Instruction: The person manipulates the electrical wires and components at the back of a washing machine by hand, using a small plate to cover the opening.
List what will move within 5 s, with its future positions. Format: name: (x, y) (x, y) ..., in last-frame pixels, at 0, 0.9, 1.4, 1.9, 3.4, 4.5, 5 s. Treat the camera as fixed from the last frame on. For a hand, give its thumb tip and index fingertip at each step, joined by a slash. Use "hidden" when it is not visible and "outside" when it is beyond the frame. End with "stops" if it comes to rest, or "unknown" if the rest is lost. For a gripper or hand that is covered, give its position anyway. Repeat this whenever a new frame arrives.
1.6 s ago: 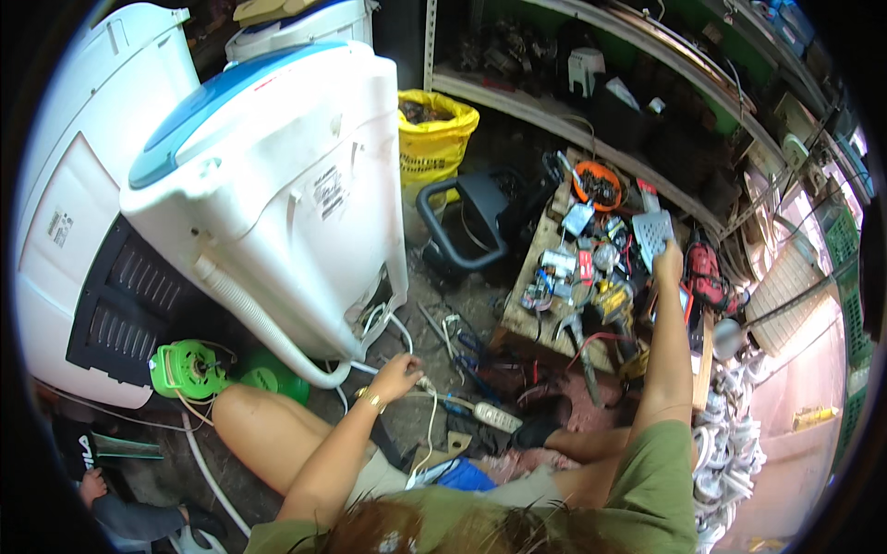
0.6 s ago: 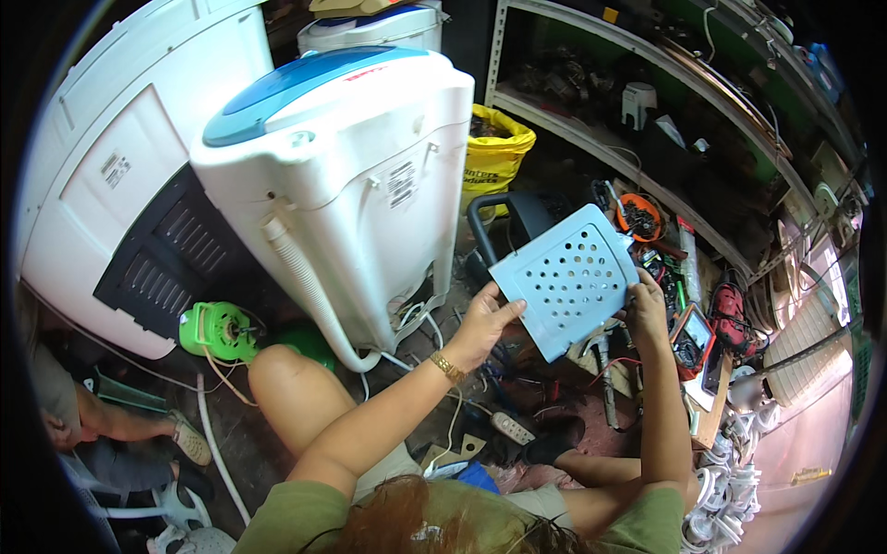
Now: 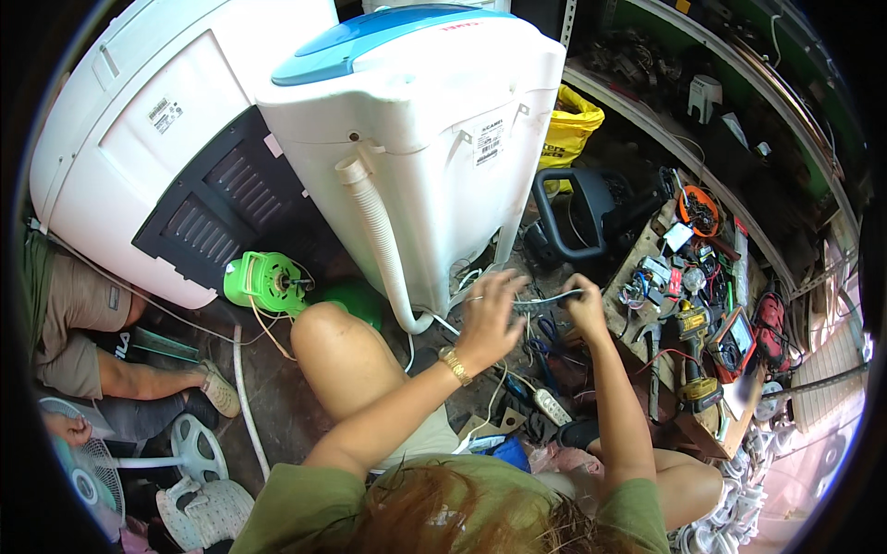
perforated blue-gray cover plate: (543, 298) (482, 277) (482, 276) (480, 275) (481, 261) (477, 272) (478, 269)
left hand: (515, 312)/(517, 286) (455, 288)/(461, 297) (458, 298)/(462, 301) (468, 299)/(465, 297) (480, 301)/(475, 259) stops
right hand: (564, 297)/(565, 284) (507, 266)/(509, 260) (484, 274)/(512, 250) (476, 278)/(513, 242) (477, 281)/(500, 250) (488, 274)/(481, 285) (489, 267)/(487, 275)

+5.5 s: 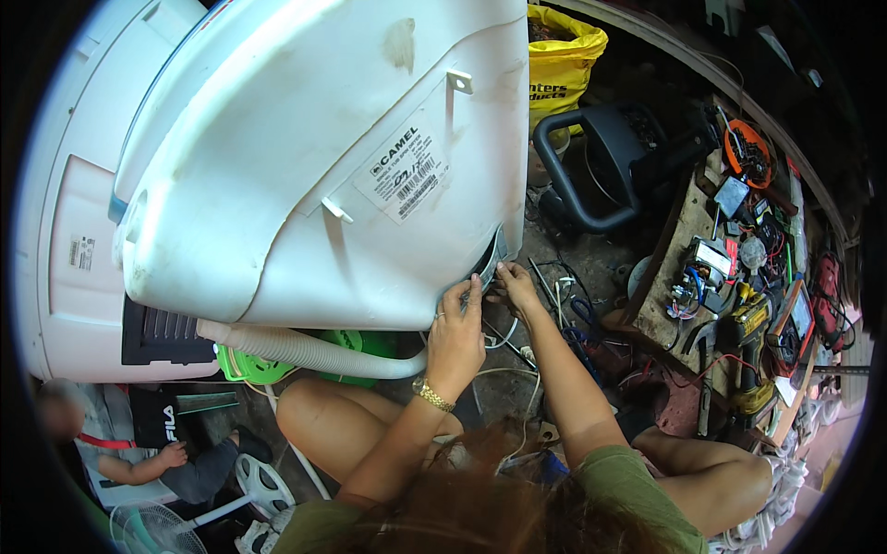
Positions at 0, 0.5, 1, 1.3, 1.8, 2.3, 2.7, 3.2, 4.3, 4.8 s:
perforated blue-gray cover plate: (486, 267) (486, 267) (489, 264) (490, 257) (491, 291) (533, 278) (518, 292) (501, 276) (485, 269) (494, 254)
left hand: (470, 328)/(473, 277) (470, 324)/(475, 275) (477, 300)/(473, 275) (468, 280)/(469, 272) (507, 323)/(491, 330) (502, 311)/(500, 302) (491, 309)/(494, 307) (472, 298)/(483, 295) (465, 297)/(476, 299) (501, 285)/(511, 253)
right hand: (498, 262)/(496, 267) (495, 269)/(495, 269) (508, 269)/(506, 267) (508, 255)/(491, 260) (495, 264)/(477, 272) (579, 277)/(616, 253) (552, 289)/(551, 273) (526, 267)/(528, 259) (485, 260)/(511, 237) (483, 261)/(512, 237)

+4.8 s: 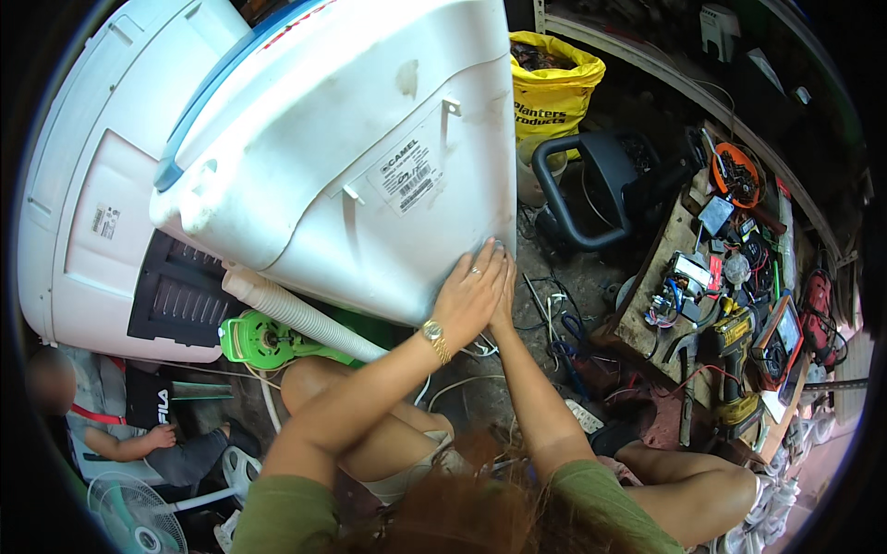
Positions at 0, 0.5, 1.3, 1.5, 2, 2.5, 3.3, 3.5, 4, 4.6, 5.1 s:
perforated blue-gray cover plate: (488, 263) (495, 278) (488, 279) (488, 278) (477, 260) (465, 277) (483, 273) stops
left hand: (492, 291)/(503, 262) (477, 271)/(490, 247) (478, 280)/(492, 255) (478, 280)/(491, 253) (476, 277)/(488, 252) (480, 309)/(498, 275) (483, 389)/(491, 362) (488, 396)/(495, 372) (483, 387)/(490, 366) stops
right hand: (478, 271)/(507, 250) (514, 274)/(508, 271) (492, 269)/(493, 277) (494, 265)/(496, 279) (523, 295)/(527, 286) (485, 315)/(499, 286) (783, 218)/(783, 216) (785, 219)/(786, 215) (754, 203)/(756, 199) (755, 200)/(757, 194) (760, 239)/(761, 234)

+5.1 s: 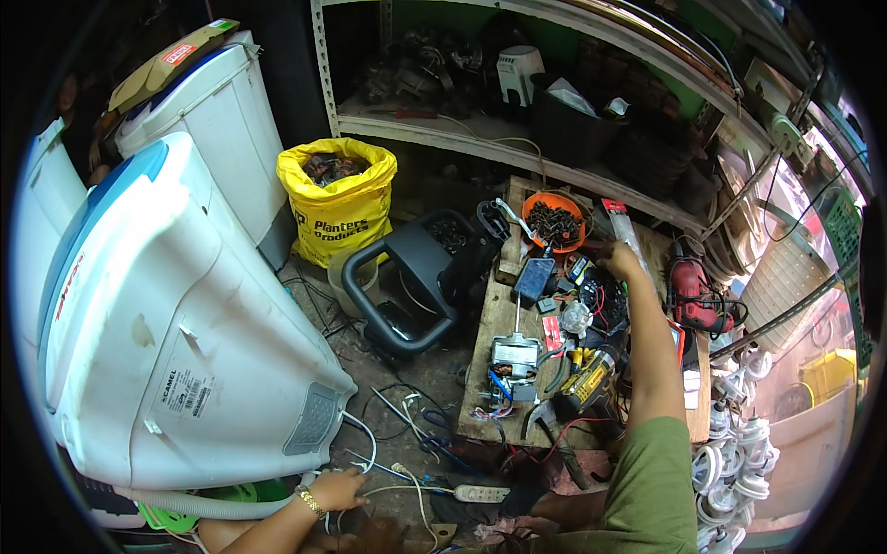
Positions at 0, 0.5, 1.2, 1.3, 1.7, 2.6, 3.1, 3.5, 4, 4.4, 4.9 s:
left hand: (368, 503)/(365, 480) (369, 502)/(367, 479) (363, 476)/(373, 456) (342, 463)/(352, 444) (339, 475)/(341, 455) (367, 490)/(366, 469) stops
right hand: (603, 264)/(603, 258) (595, 274)/(599, 266) (608, 277)/(601, 266) (601, 283)/(593, 269) (616, 223)/(613, 217) (570, 223)/(567, 207) (565, 236)/(558, 209) (574, 222)/(568, 206) (585, 212)/(580, 203) (579, 217)/(579, 210) (577, 223)/(578, 214)

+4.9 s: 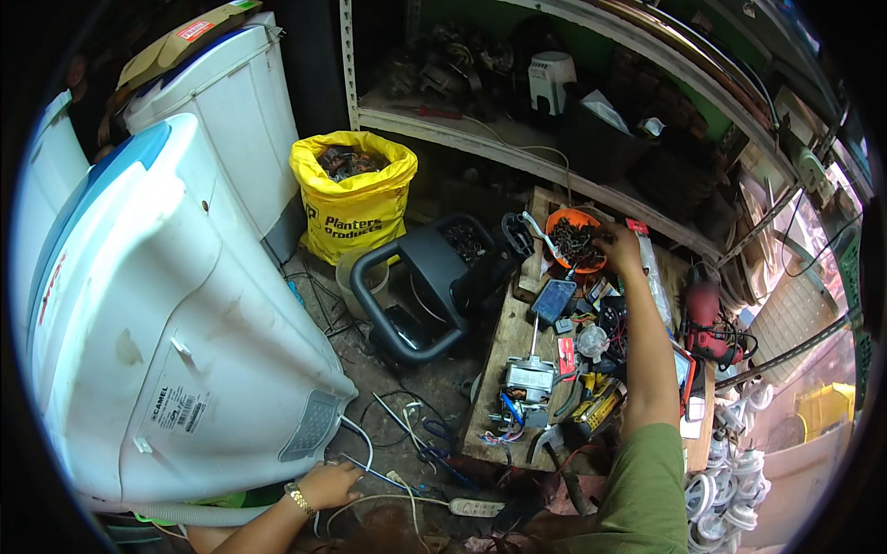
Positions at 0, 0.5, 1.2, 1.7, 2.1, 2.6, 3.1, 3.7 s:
white washing machine with blue lid: (164, 343) (164, 343) (164, 343) (173, 347) (175, 341) (180, 335) (184, 352) (186, 361)
small metal screw: hidden hidden (573, 246) hidden hidden hidden (372, 441) (372, 441)
left hand: (360, 497)/(362, 474) (361, 493)/(361, 473) (359, 487)/(367, 469) (96, 384)/(46, 290) (90, 394)/(49, 294) (59, 329)/(38, 212) unknown
right hand: (598, 241)/(600, 232) (600, 232)/(605, 227) (585, 242)/(578, 233) (379, 420)/(370, 421) (356, 427)/(343, 426) (392, 446)/(382, 448) (374, 446)/(374, 438) (371, 445)/(375, 440)

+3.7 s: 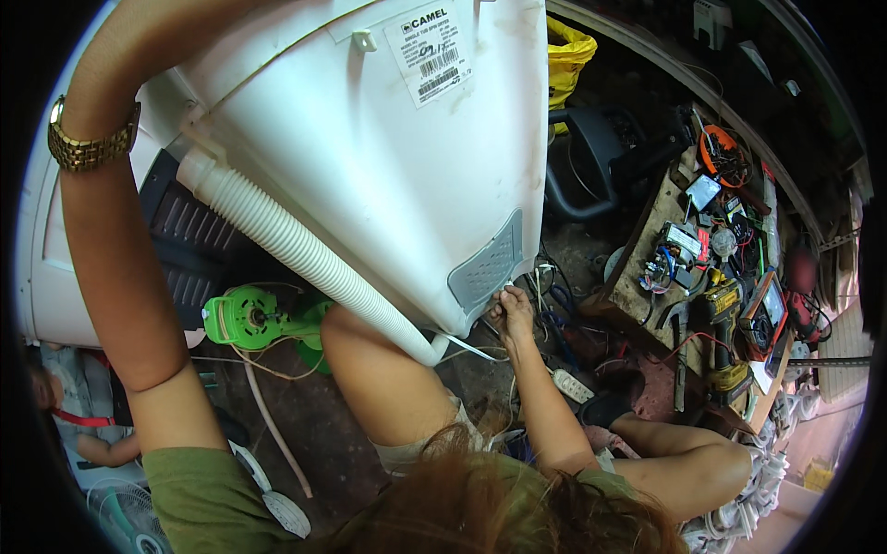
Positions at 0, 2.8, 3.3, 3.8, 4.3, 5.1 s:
white washing machine with blue lid: (388, 132) (387, 142) (395, 141) (398, 154) stops
long screwdriver with blue handle: hidden hidden (572, 329) (573, 368) (570, 363) (567, 363)
right hand: (503, 291)/(507, 288) (521, 289)/(511, 303) (573, 340)/(582, 327) (595, 392)/(591, 377) (588, 387)/(584, 371) (576, 373)/(582, 372)

